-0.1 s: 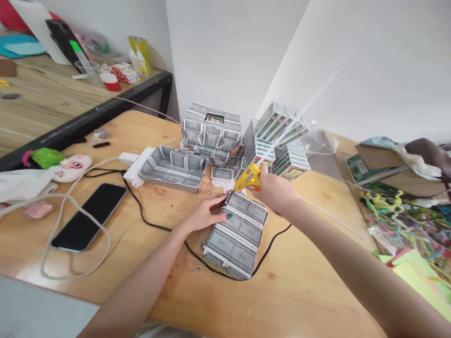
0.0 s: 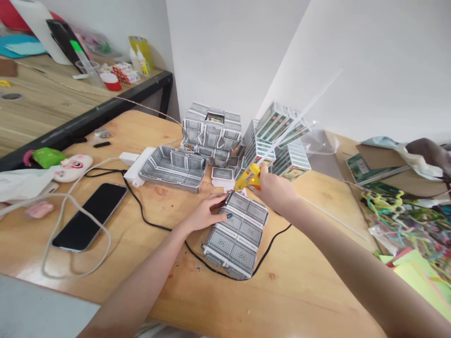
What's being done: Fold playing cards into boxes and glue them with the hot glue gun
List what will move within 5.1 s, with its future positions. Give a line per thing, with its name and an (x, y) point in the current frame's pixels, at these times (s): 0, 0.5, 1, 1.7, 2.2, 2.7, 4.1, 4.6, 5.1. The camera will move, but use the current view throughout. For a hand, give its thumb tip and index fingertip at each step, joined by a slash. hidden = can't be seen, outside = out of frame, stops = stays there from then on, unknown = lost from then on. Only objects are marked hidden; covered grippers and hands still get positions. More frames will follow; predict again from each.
yellow hot glue gun: (249, 177) (250, 176) (282, 182) (292, 239) (296, 246) stops
right hand: (254, 187)/(262, 172) (258, 186)/(262, 172) (278, 193)/(290, 186) (287, 239)/(296, 247) (258, 219)/(264, 203) (256, 218)/(258, 201) (255, 216)/(256, 201) stops

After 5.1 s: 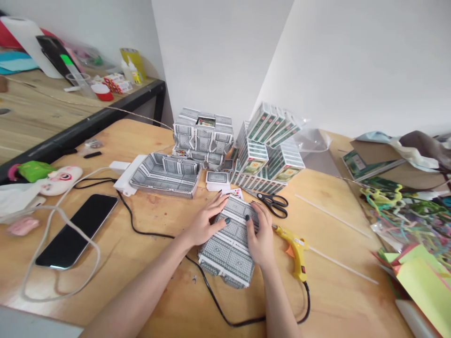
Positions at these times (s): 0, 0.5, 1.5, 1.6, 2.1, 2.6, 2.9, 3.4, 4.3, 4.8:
gray patterned playing-card box: (230, 240) (229, 240) (233, 239) (233, 239) (236, 241) (227, 243) (230, 238) (229, 238) (221, 242) (219, 242)
left hand: (227, 221)/(232, 199) (226, 219)/(232, 200) (224, 215)/(221, 192) (225, 218)/(224, 196) (218, 210)/(223, 202) (240, 207)/(238, 180) (242, 201)/(243, 178) (250, 194)/(241, 202) (239, 193)/(235, 205) (238, 211)/(237, 182)
right hand: (251, 219)/(251, 205) (250, 219)/(250, 205) (263, 222)/(269, 209) (266, 223)/(268, 216) (264, 223)/(263, 214) (253, 226)/(257, 196) (253, 210)/(251, 191) (252, 209)/(251, 191) (245, 211)/(244, 193) (244, 213)/(241, 195)

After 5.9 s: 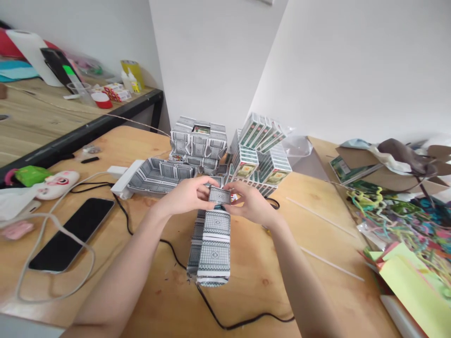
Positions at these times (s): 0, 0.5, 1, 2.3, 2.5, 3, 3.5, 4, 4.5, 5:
gray patterned playing-card box: (212, 240) (210, 243) (209, 243) (208, 242) (207, 242) (209, 242) (210, 243) (211, 237) (222, 224) (230, 229)
left hand: (216, 207)/(220, 189) (216, 207)/(222, 192) (222, 208)/(227, 191) (215, 215)/(222, 205) (216, 215)/(219, 207) (215, 213)/(223, 208) (215, 214)/(220, 211) (223, 214)/(225, 195) (224, 213)/(226, 197) (227, 220)/(232, 204)
right hand: (226, 207)/(222, 191) (226, 208)/(221, 194) (231, 210)/(228, 194) (232, 214)/(226, 202) (231, 216)/(226, 203) (232, 215)/(226, 206) (231, 216)/(226, 208) (232, 211)/(228, 195) (244, 196)/(239, 177) (254, 201)/(239, 179)

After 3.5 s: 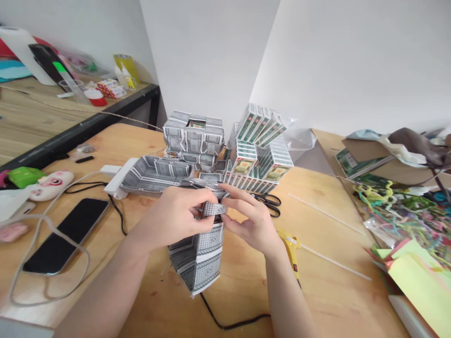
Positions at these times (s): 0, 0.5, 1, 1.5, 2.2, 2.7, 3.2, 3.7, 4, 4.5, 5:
gray patterned playing-card box: (201, 247) (202, 240) (214, 226) (221, 233) (217, 232) (220, 242) (224, 242) (224, 242) (225, 237) (218, 235) (209, 227)
left hand: (208, 215)/(212, 212) (215, 215)/(218, 194) (216, 214)/(219, 197) (218, 223)/(223, 205) (217, 216)/(224, 199) (213, 215)/(217, 208) (212, 218)/(217, 212) (218, 214)/(219, 208) (228, 215)/(233, 196) (224, 209)/(230, 193) (218, 185)/(221, 179)
right hand: (225, 216)/(219, 208) (227, 211)/(221, 194) (238, 195)/(234, 175) (248, 201)/(234, 177) (238, 195)/(229, 180) (234, 193)/(222, 185) (234, 193)/(222, 186) (238, 191)/(228, 185) (244, 191)/(232, 181) (239, 192)/(230, 178) (234, 194)/(231, 179)

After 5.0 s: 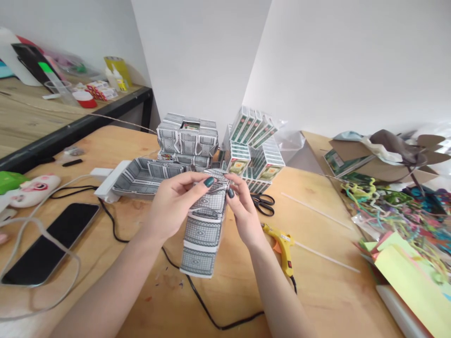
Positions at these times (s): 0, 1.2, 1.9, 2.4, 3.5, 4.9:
yellow hot glue gun: (283, 244) (283, 244) (281, 240) hidden (258, 208) (259, 210)
left hand: (213, 184)/(216, 178) (196, 179)/(200, 171) (204, 188)/(207, 174) (202, 187)/(207, 175) stops
right hand: (229, 193)/(226, 179) (243, 185)/(242, 176) (273, 243)/(283, 250) unknown

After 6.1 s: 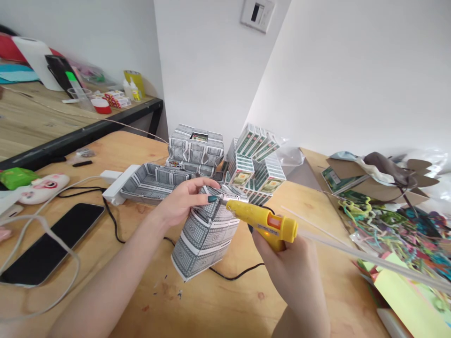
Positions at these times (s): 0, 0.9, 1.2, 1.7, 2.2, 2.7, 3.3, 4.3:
yellow hot glue gun: (265, 222) (276, 226) (273, 225) (253, 232) (248, 230) (245, 232) (244, 234) (250, 227)
left hand: (215, 200)/(218, 188) (212, 195)/(209, 186) (212, 195)/(208, 187) (211, 195)/(203, 188) stops
right hand: (258, 231)/(261, 240) (264, 230)/(266, 236) (259, 230)/(261, 234) (239, 236)/(244, 241) (237, 234)/(243, 240) (232, 236)/(245, 242) (230, 238)/(243, 244) (232, 231)/(246, 238)

